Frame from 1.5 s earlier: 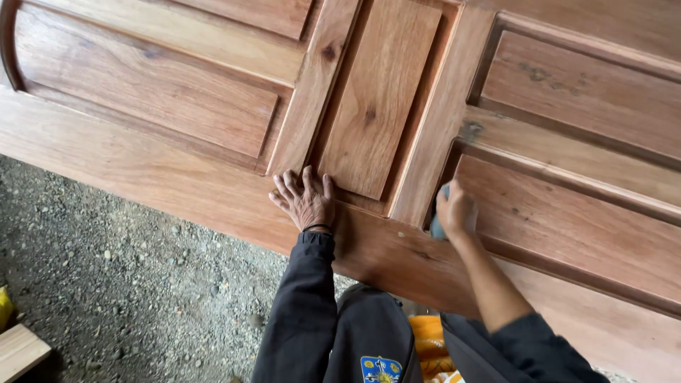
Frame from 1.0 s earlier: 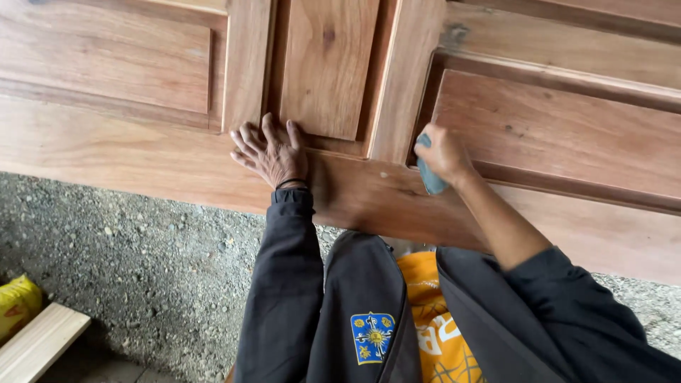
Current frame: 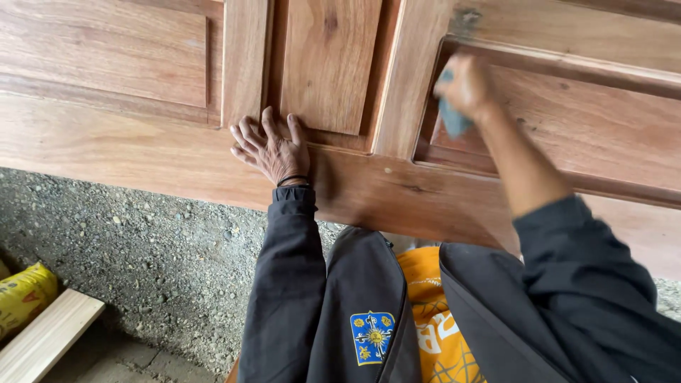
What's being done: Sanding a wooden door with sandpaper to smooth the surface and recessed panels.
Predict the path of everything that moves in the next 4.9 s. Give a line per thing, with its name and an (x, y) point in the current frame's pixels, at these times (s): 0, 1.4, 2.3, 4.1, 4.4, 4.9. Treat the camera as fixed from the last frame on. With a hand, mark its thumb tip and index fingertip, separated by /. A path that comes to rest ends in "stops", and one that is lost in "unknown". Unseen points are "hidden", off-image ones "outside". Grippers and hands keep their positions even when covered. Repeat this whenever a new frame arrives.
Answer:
blue-gray sandpaper pad: (452, 105) (471, 117) (504, 99) (564, 94) outside outside
left hand: (292, 119)/(267, 111) (302, 115)/(278, 109) (411, 102)/(382, 77) (427, 77)/(400, 61) (432, 77)/(400, 62) (434, 77)/(405, 63)
right hand: (437, 92)/(448, 85) (447, 120)/(445, 107) (496, 101)/(506, 80) (552, 96)/(551, 82) outside outside

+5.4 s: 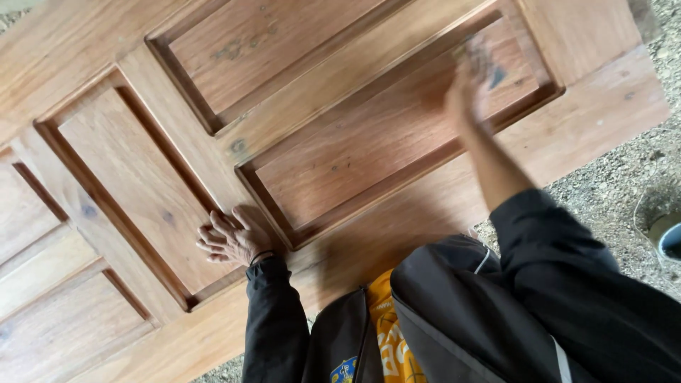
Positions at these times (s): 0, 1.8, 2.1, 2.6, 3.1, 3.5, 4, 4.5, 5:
blue-gray sandpaper pad: (483, 66) (333, 153) (314, 164) (318, 170) (300, 184) (282, 192) (286, 200) (298, 202) (315, 208)
right hand: (466, 70)/(473, 46) (315, 163)/(308, 154) (304, 182)/(288, 177) (321, 187)/(298, 184) (301, 201)/(281, 200) (289, 204)/(266, 204) (292, 214)/(272, 213) (303, 216)/(282, 215) (322, 220)/(299, 220)

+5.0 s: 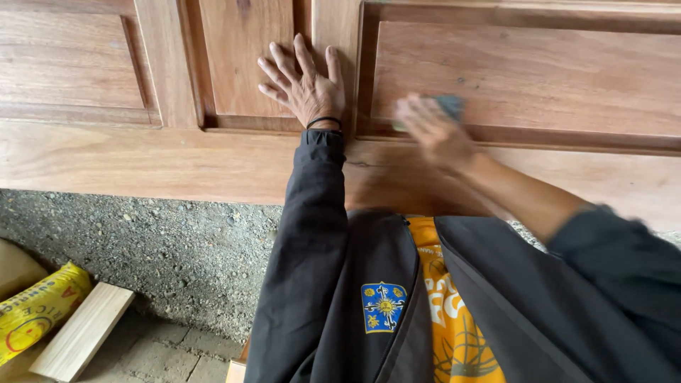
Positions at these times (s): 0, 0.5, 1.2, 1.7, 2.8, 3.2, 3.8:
blue-gray sandpaper pad: (431, 112) (432, 117) (457, 108) (539, 114) (565, 90) (638, 98) outside
left hand: (333, 52)/(296, 37) (334, 51)/(298, 35) (336, 49)/(305, 36) (337, 48)/(303, 34) (341, 49)/(308, 36) (346, 49)/(313, 37) (354, 47)/(324, 35)
right hand: (426, 129)/(403, 113) (427, 136)/(403, 120) (438, 125)/(425, 105) (523, 126)/(504, 106) (538, 86)/(535, 77) (611, 84)/(606, 80) outside

